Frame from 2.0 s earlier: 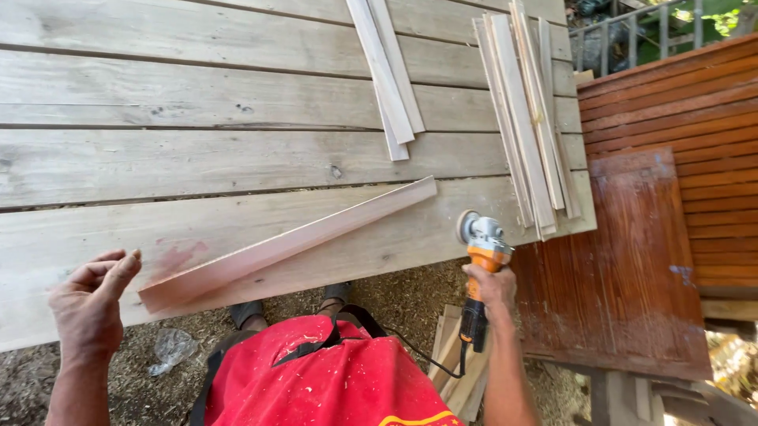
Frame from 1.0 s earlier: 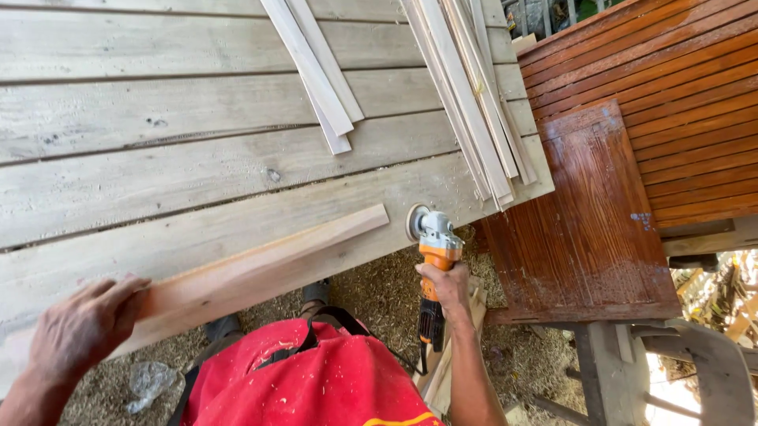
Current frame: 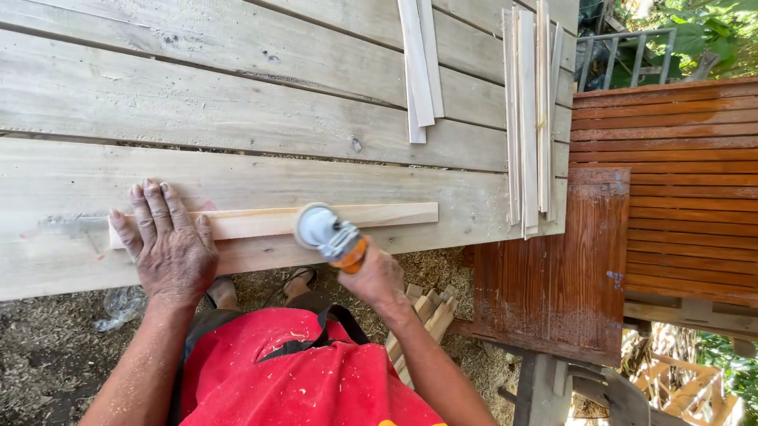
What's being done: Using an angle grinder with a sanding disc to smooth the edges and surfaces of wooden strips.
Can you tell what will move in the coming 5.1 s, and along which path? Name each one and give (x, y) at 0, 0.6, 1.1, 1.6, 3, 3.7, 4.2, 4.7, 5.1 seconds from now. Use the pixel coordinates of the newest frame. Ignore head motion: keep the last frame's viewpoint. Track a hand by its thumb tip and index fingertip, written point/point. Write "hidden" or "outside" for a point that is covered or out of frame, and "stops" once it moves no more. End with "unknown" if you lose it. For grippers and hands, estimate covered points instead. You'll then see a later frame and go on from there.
orange and silver angle grinder: (343, 248) (388, 256) (442, 251) (459, 248) (384, 258) (455, 254) (445, 256) (339, 247) (287, 247)
left hand: (205, 219)/(162, 187) (215, 235)/(154, 189) (232, 225)/(155, 186) unknown
right hand: (341, 274)/(360, 244) (378, 278)/(397, 252) (432, 268)/(448, 250) (446, 260)/(460, 249) (383, 280)/(395, 255) (445, 273)/(459, 257) (435, 275)/(451, 259) (338, 271)/(354, 240) (290, 273)/(302, 237)

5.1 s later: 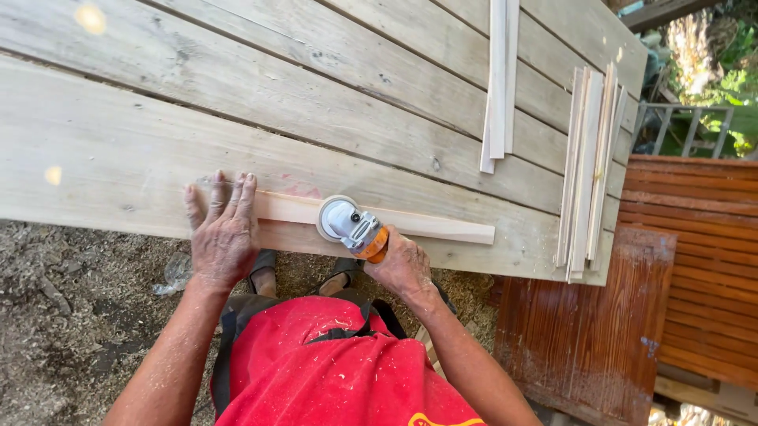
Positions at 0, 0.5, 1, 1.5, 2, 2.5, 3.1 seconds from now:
orange and silver angle grinder: (367, 238) (325, 226) (313, 222) (337, 235) (396, 243) (470, 260) (530, 295)
pale wooden strip: (349, 218) (349, 218) (349, 218) (349, 218) (349, 218) (349, 218) (376, 216)
left hand: (255, 211)/(248, 176) (239, 220)/(223, 171) (168, 239)/(101, 194) (220, 206)/(197, 174) (266, 210)/(254, 189) (265, 213)/(248, 191) (347, 238)/(344, 193)
right hand: (366, 262)/(381, 231) (333, 250)/(339, 216) (319, 247)/(326, 209) (344, 259)/(350, 226) (399, 265)/(409, 237) (466, 283)/(480, 261) (521, 295)/(520, 297)

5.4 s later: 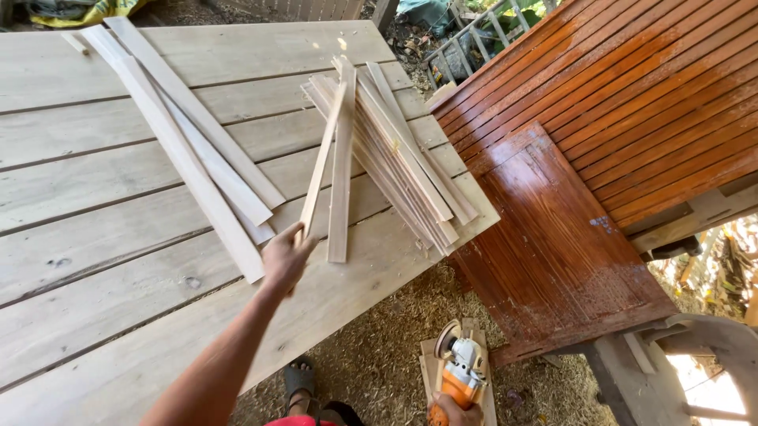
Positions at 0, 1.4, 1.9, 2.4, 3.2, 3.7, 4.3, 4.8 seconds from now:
orange and silver angle grinder: hidden outside (228, 376) (285, 344) (306, 330) (187, 370) (190, 395) (330, 323)
wooden strip with darker grain: (322, 160) outside stops
left hand: (314, 242)/(296, 223) outside outside outside outside outside outside outside

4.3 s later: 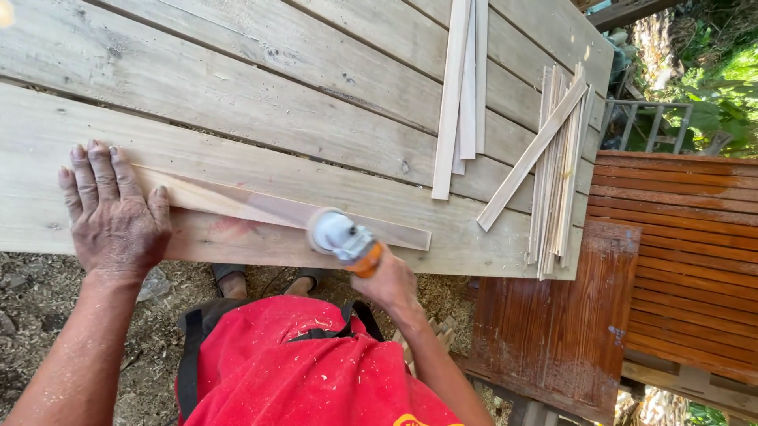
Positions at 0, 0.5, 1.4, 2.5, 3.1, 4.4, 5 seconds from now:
orange and silver angle grinder: (359, 252) (450, 273) (272, 207) (215, 194) (289, 215) (436, 253) (340, 212)
left hand: (157, 185)/(107, 145) (156, 179)/(104, 141) (114, 180)/(100, 151) (112, 319)/(67, 317) (147, 180)/(124, 152) (161, 183)/(122, 165) (148, 187)/(136, 177)
right hand: (356, 281)/(374, 243) (430, 285)/(450, 279) (283, 238)/(286, 194) (227, 228)/(225, 184) (298, 246)/(304, 209) (432, 278)/(446, 262) (345, 242)/(353, 206)

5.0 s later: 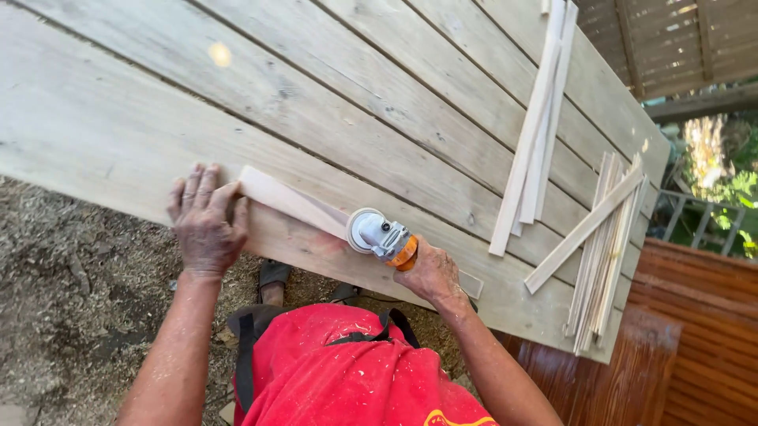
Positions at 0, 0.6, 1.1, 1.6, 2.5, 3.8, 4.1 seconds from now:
orange and silver angle grinder: (397, 246) (332, 206) (364, 232) (492, 312) (507, 327) (480, 317) (487, 322)
left hand: (243, 196)/(234, 187) (221, 204)/(200, 164) (204, 207)/(155, 169) (388, 253)/(397, 228) (293, 212)/(236, 189) (307, 213)/(269, 178) (304, 211)/(273, 190)
right hand: (397, 276)/(409, 243) (331, 239)/(346, 202) (370, 256)/(379, 230) (484, 334)/(498, 325) (500, 346)/(514, 335) (471, 339)/(486, 319) (477, 341)/(494, 323)

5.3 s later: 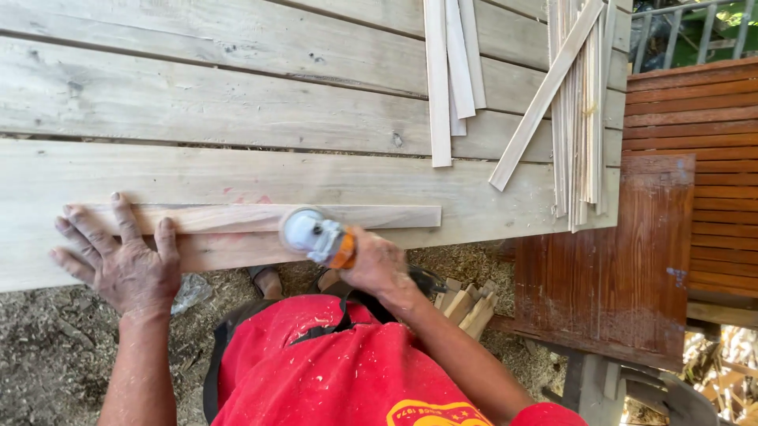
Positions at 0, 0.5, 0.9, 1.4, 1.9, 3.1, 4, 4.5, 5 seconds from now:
orange and silver angle grinder: (332, 245) (387, 249) (455, 242) (359, 235) (250, 245) (393, 242) (477, 309) (327, 254) (278, 233)
wooden strip with darker grain: (261, 218) (261, 218) (261, 218) (293, 218) (284, 221) (268, 230) (196, 192) (243, 219) (229, 213)
left hand: (170, 227)/(104, 198) (150, 226)/(96, 199) (125, 232)/(75, 204) (135, 238)/(131, 226) (115, 218)/(131, 184) (174, 252)/(168, 232) (184, 187)/(176, 183) (82, 214)/(55, 200) (104, 199)/outside
right hand: (333, 265)/(347, 235) (387, 282)/(401, 240) (445, 262)/(455, 250) (354, 265)/(375, 231) (247, 276)/(272, 239) (364, 260)/(388, 246) (458, 317)/(466, 305) (323, 284)/(344, 246) (280, 269)/(298, 233)

